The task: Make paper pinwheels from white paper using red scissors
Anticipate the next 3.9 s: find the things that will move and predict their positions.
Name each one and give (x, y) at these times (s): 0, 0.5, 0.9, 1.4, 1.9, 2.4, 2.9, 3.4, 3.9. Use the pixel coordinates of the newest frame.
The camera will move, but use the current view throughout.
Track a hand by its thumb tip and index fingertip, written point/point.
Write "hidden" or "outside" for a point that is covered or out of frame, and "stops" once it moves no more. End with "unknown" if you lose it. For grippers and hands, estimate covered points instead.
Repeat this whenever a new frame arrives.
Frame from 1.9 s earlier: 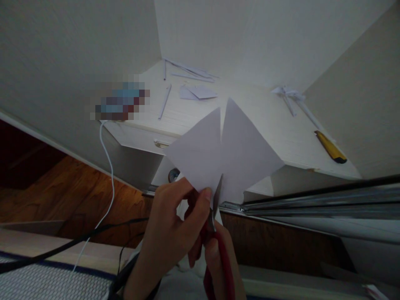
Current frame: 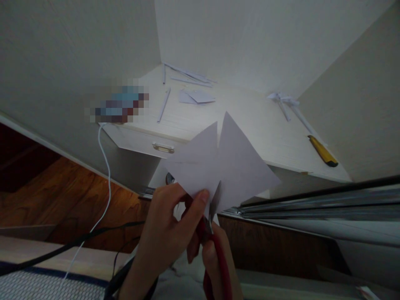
white paper square: (220, 167) (222, 166) (222, 165) (217, 164) (213, 172) (214, 171) (210, 171) (203, 173) (206, 176)
left hand: (199, 194)/(195, 214) (199, 194)/(196, 213) (198, 194)/(194, 213) (197, 192)/(194, 205) (199, 194)/(193, 201) (199, 195)/(198, 191) (197, 196)/(195, 194) (191, 191)/(189, 187) (193, 192)/(193, 195)
right hand: (204, 243)/(191, 232) (204, 238)/(190, 225) (207, 233)/(188, 241) (202, 233)/(192, 256) unknown

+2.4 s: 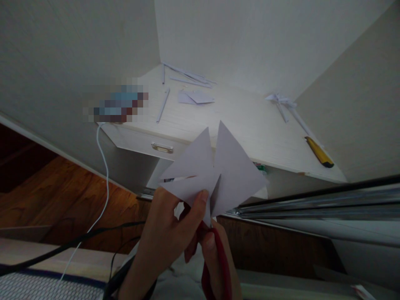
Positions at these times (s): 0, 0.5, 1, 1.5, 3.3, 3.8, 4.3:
white paper square: (213, 172) (209, 171) (202, 174) (205, 176) (188, 171) (204, 213) (228, 181)
red-handled scissors: (210, 228) (208, 228) (206, 232) (206, 232) (195, 244) (258, 211) (281, 210)
left hand: (198, 195)/(197, 191) (196, 196)/(194, 194) (191, 190)/(188, 187) (192, 192)/(192, 195) (181, 182)/(182, 179) (194, 208)/(191, 192) (216, 218)/(210, 222)
right hand: (204, 237)/(185, 229) (203, 233)/(186, 249) (201, 244)/(185, 231) (201, 246)/(190, 226) (191, 261)/(185, 263) (240, 220)/(227, 209) (245, 197)/(246, 203)

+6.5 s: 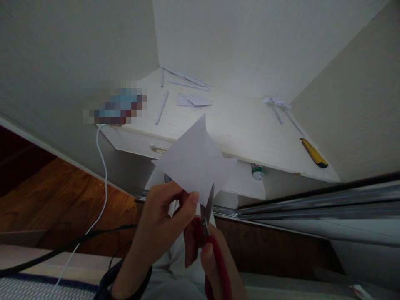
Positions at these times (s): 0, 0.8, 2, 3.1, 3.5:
left hand: (192, 194)/(184, 215) (193, 195)/(186, 217) (192, 197)/(188, 211) (190, 192)/(189, 204) (194, 198)/(189, 213)
right hand: (204, 244)/(183, 248) (207, 242)/(184, 254) (204, 244)/(188, 258) (198, 255)/(186, 241) (203, 242)/(187, 249)

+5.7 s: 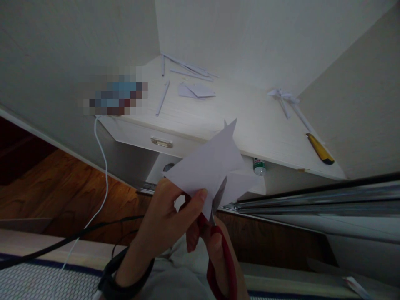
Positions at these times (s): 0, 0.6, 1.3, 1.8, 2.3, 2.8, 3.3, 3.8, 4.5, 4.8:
white paper square: (214, 168) (215, 169) (199, 175) (202, 178) (203, 177) (200, 177) (189, 163) (181, 152) (194, 167) (207, 184)
red-handled scissors: hidden hidden (208, 233) (210, 228) (211, 226) (210, 226) (202, 230) (249, 184) (249, 153) (247, 173)
left hand: (199, 192)/(192, 211) (200, 193)/(191, 216) (195, 184)/(198, 177) (198, 187)/(201, 201) (199, 186)/(206, 190) (200, 184)/(204, 190) unknown

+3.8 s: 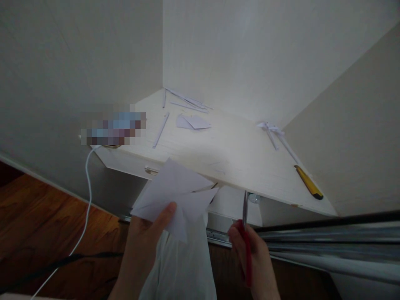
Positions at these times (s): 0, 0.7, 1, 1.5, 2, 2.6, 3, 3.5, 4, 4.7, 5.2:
white paper square: (175, 194) (188, 213) (201, 238) (194, 253) (194, 246) (193, 242) (169, 224) (174, 230) (192, 238) (189, 245) (191, 237)
red-handled scissors: (245, 232) (239, 207) (236, 222) (252, 178) (245, 169) (225, 177) (225, 178) (231, 165) (238, 166) stops
left hand: (173, 204)/(168, 208) (180, 214)/(174, 204) (188, 228)/(191, 206) (193, 229)/(190, 220) (194, 222)/(189, 212) (193, 218)/(188, 209) (167, 208)/(159, 198) (173, 210)/(167, 202) (189, 216)/(185, 207) (188, 228)/(190, 226) (188, 235)/(192, 224)
right hand: (226, 227)/(229, 237) (218, 203)/(220, 205) (218, 225)/(223, 226) (251, 187)/(251, 181) (248, 172)/(248, 169) (238, 164)/(238, 164) (233, 164)/(236, 161) (243, 150)/(246, 150) (214, 197)/(211, 192) (214, 214)/(212, 222) (209, 229)/(206, 237)

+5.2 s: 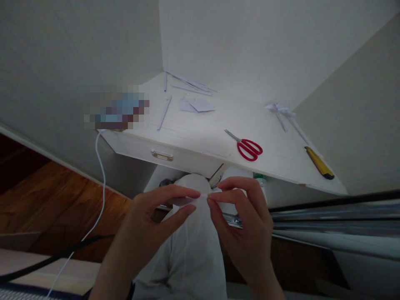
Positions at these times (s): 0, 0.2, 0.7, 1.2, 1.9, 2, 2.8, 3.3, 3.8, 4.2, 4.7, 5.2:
white paper square: (197, 205) (198, 208) (197, 224) (205, 229) (205, 232) (204, 229) (203, 231) (207, 226) (204, 227) (204, 224) (205, 232) (206, 231)
left hand: (194, 204)/(198, 195) (196, 207)/(201, 201) (200, 208)/(204, 215) (207, 214)/(210, 216) (203, 217)/(208, 220) (204, 215)/(207, 219) (204, 216)/(205, 221) (205, 212)/(207, 217) (199, 207)/(202, 212) (200, 209)/(203, 214) (202, 213)/(202, 220) (200, 211)/(202, 219)
right hand: (214, 198)/(211, 203) (211, 203)/(207, 209) (213, 211)/(202, 212) (215, 210)/(204, 212) (211, 213)/(209, 214) (211, 210)/(209, 214) (210, 208)/(209, 214) (214, 210)/(214, 214) (211, 207)/(211, 211) (210, 206)/(210, 214) (207, 213)/(209, 215) (210, 210)/(211, 217)

